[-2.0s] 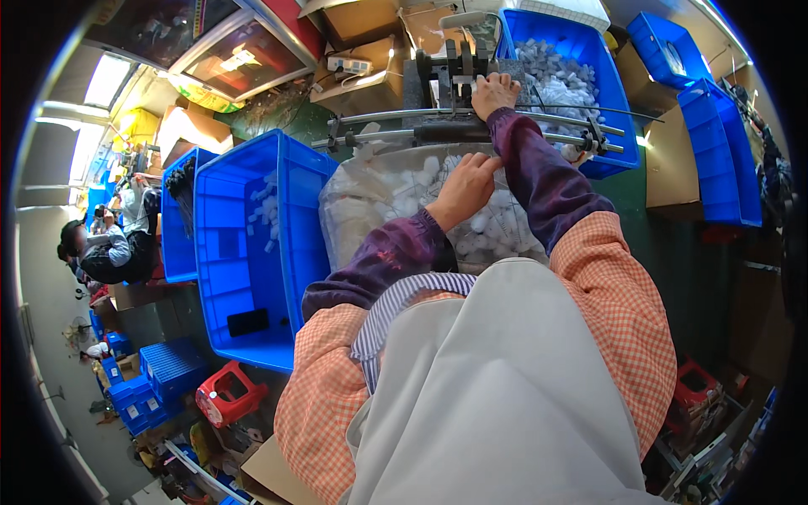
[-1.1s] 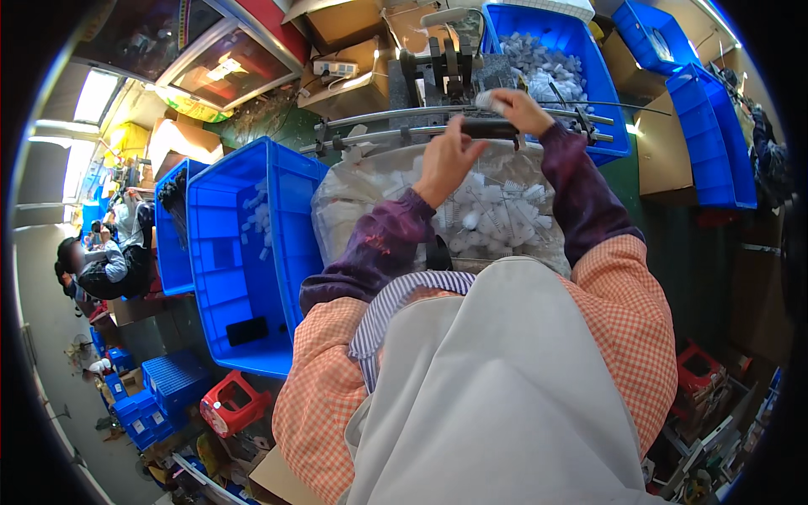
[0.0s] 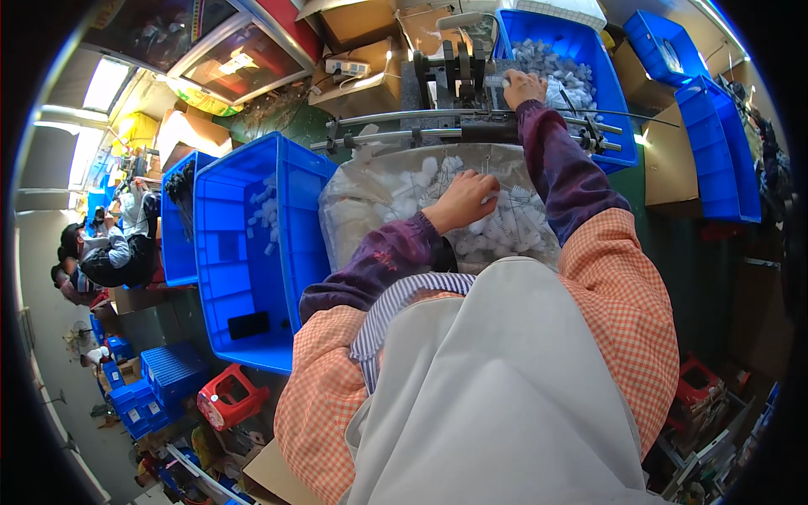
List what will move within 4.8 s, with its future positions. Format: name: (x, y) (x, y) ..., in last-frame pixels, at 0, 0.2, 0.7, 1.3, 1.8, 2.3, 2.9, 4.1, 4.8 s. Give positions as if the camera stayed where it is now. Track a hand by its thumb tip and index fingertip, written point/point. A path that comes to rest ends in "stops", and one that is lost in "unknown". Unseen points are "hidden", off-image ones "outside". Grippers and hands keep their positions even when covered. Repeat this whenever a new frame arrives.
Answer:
sliding machine carriage with black sleeve: (492, 133) (490, 131) (454, 132) (492, 132) (492, 132) (492, 132) (481, 133) (495, 135) (495, 135)
small white wire-stem brush: (495, 81) (491, 81) (463, 82) (550, 63) hidden hidden hidden hidden hidden
small white wire-stem brush: hidden hidden (487, 185) (501, 142) (495, 81) (490, 81) (484, 81) hidden hidden
small white wire-stem brush: hidden hidden hidden hidden hidden hidden (487, 179) (504, 132) (492, 81)
left hand: (492, 200)/(494, 190) (493, 190)/(495, 181) (489, 177)/(487, 166) (497, 149)/(492, 138) (482, 197)/(480, 183) (479, 193)/(487, 181) (491, 179)/(496, 168) (497, 146)/(488, 129) (487, 217)/(496, 207)
right hand: (502, 84)/(506, 78) (502, 88)/(510, 85) (478, 88)/(483, 84) (539, 76)/(541, 71) (501, 84)/(498, 81) (494, 84)/(492, 79) (492, 90)/(500, 85) (502, 123)/(493, 120) (493, 83)/(493, 79)

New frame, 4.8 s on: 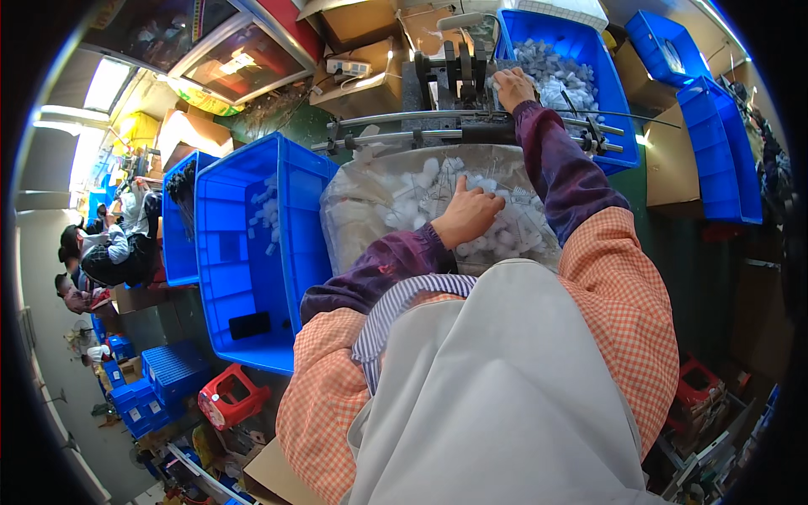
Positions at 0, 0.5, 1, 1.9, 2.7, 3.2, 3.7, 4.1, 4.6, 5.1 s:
sliding machine carriage with black sleeve: (492, 134) (491, 133) (462, 133) (489, 133) stops
small white wire-stem brush: (494, 82) (492, 81) (470, 82) hidden hidden hidden hidden hidden hidden hidden
small white wire-stem brush: hidden hidden (495, 180) (508, 145) (493, 80) stops
left hand: (488, 218)/(497, 208) (484, 195)/(500, 183) (493, 181)/(498, 175) (504, 149)/(500, 141) (498, 192)/(502, 185) (497, 194)/(501, 187) unknown
right hand: (495, 84)/(494, 80) (499, 82)/(502, 78) (481, 90)/(487, 85) (532, 95)/(527, 86) (494, 81)/(492, 77) (490, 80)/(489, 77) (491, 80)/(490, 77) (491, 80)/(491, 76) (488, 79)/(487, 77) (499, 91)/(507, 85)

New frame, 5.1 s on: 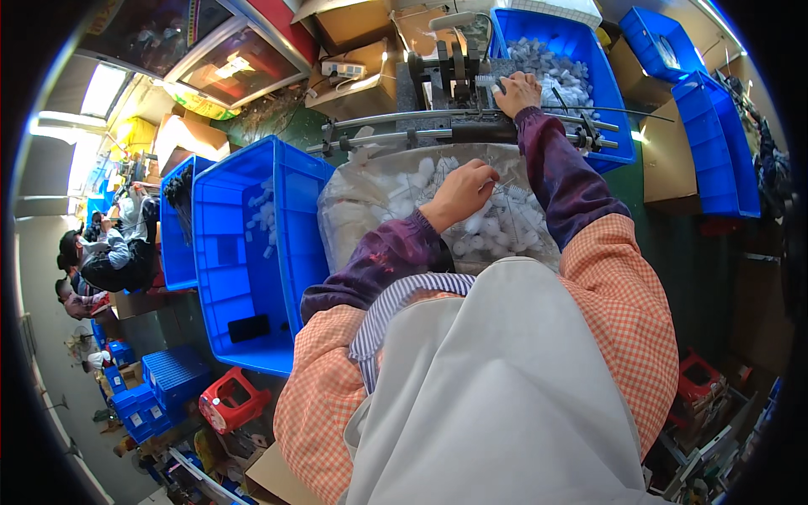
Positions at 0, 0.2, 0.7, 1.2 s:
small white wire-stem brush: (489, 187) (485, 184) (478, 166) (499, 135)
left hand: (490, 187)/(495, 180) (489, 181)/(495, 174) (471, 164)/(476, 157) (489, 140)/(491, 129)
right hand: (494, 90)/(502, 84) (483, 91)/(489, 84) (495, 87)/(498, 84) (512, 114)/(505, 98)

